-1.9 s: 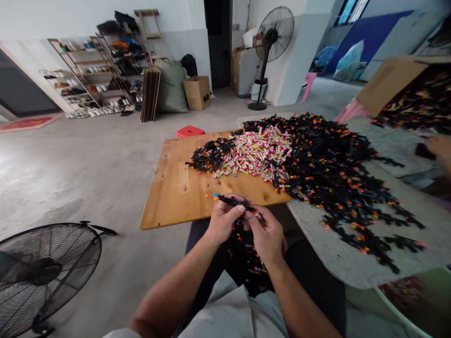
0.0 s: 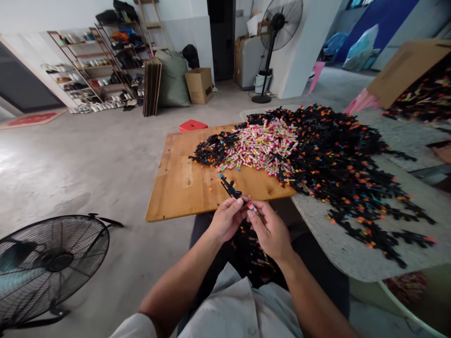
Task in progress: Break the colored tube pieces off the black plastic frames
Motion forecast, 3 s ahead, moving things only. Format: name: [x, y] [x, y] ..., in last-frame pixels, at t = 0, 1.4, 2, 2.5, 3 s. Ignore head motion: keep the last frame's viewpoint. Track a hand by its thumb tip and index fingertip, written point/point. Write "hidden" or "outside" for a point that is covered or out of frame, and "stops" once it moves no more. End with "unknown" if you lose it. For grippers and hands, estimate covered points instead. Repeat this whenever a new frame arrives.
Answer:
black plastic gun-shaped frame with blue tip: [233, 192] [236, 191] [239, 196] [253, 213] hidden
left hand: [244, 200]/[248, 202] [247, 201]/[251, 205] [246, 205]/[261, 206] [253, 218]/[254, 211] [254, 233]/[249, 209]
right hand: [250, 212]/[247, 203] [252, 214]/[245, 201] [254, 212]/[249, 220] [267, 224]/[263, 226] [275, 225]/[271, 223]

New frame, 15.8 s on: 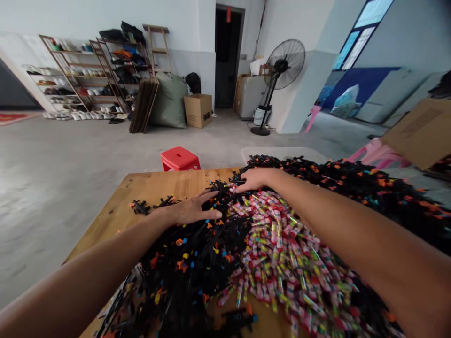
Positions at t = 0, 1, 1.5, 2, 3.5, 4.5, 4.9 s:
bunch of black plastic frames: [197, 249] [187, 292] [165, 298] stops
left hand: [221, 214]/[220, 193] [241, 254]/[235, 215] outside/[157, 314] unknown
right hand: [233, 189]/[237, 180] [252, 243]/[249, 242] outside/[358, 319] outside outside unknown

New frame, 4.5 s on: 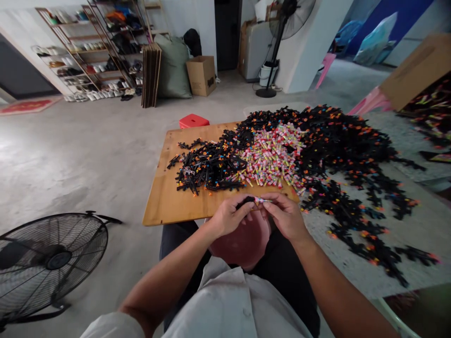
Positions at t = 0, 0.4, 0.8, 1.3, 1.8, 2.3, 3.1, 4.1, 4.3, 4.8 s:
black plastic gun-shaped frame: [245, 202] [246, 205] [246, 206] [250, 212] [244, 221] [239, 222] [233, 224] stops
pink and white tube piece: [261, 200] [262, 204] [261, 206] [261, 209] [253, 216] hidden hidden hidden hidden hidden
black plastic gun-shaped frame: hidden hidden hidden hidden hidden hidden hidden [237, 165] [239, 178] [238, 183]
pink and white tube piece: hidden hidden hidden hidden hidden hidden [275, 199] [260, 191] [258, 188] [251, 191]
left hand: [256, 203]/[258, 203] [255, 207]/[258, 209] [256, 208]/[257, 215] [259, 215]/[257, 222] [252, 221]/[250, 220] [242, 236]/[240, 232] [239, 189]/[243, 183] [234, 162]/[230, 165] [234, 169]/[231, 173] [234, 172]/[230, 169]
right hand: [264, 203]/[260, 199] [266, 206]/[260, 202] [265, 204]/[260, 203] [263, 206]/[260, 206] [255, 214]/[251, 214] [271, 205]/[268, 209] [274, 197]/[275, 199] [260, 192]/[260, 192] [261, 189]/[259, 188] [252, 193]/[250, 191]

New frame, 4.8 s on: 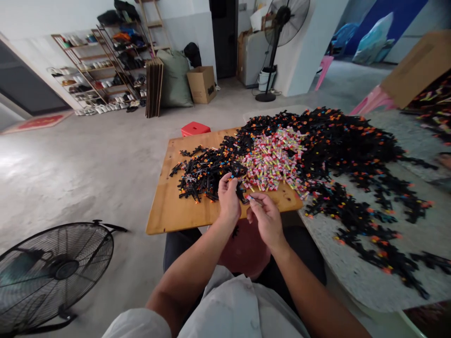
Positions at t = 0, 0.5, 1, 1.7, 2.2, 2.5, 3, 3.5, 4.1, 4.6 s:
black plastic gun-shaped frame: [239, 190] [232, 189] [235, 192] [247, 208] [250, 207] [245, 209] [252, 232] [233, 258] stops
pink and white tube piece: [252, 198] [252, 200] [253, 204] [252, 216] [259, 218] [254, 227] [272, 235] hidden hidden hidden
black plastic gun-shaped frame: hidden hidden hidden hidden hidden hidden [230, 195] [233, 197] [215, 200] [236, 200]
pink and white tube piece: hidden hidden hidden hidden hidden hidden hidden hidden [242, 183] [246, 196]
left hand: [234, 179]/[230, 175] [228, 179]/[225, 175] [230, 179]/[226, 174] [231, 181]/[228, 178] [243, 200]/[245, 194] [254, 210]/[254, 207] [242, 245]/[242, 238] [232, 200]/[237, 200] [220, 192]/[221, 191] [241, 205]/[242, 201]
right hand: [252, 200]/[251, 197] [253, 204]/[253, 201] [254, 207]/[254, 203] [250, 216]/[244, 208] [262, 219]/[257, 219] [255, 227]/[250, 222] [265, 231]/[265, 234] [232, 241]/[234, 238] [243, 184]/[242, 186] [249, 196]/[245, 195]

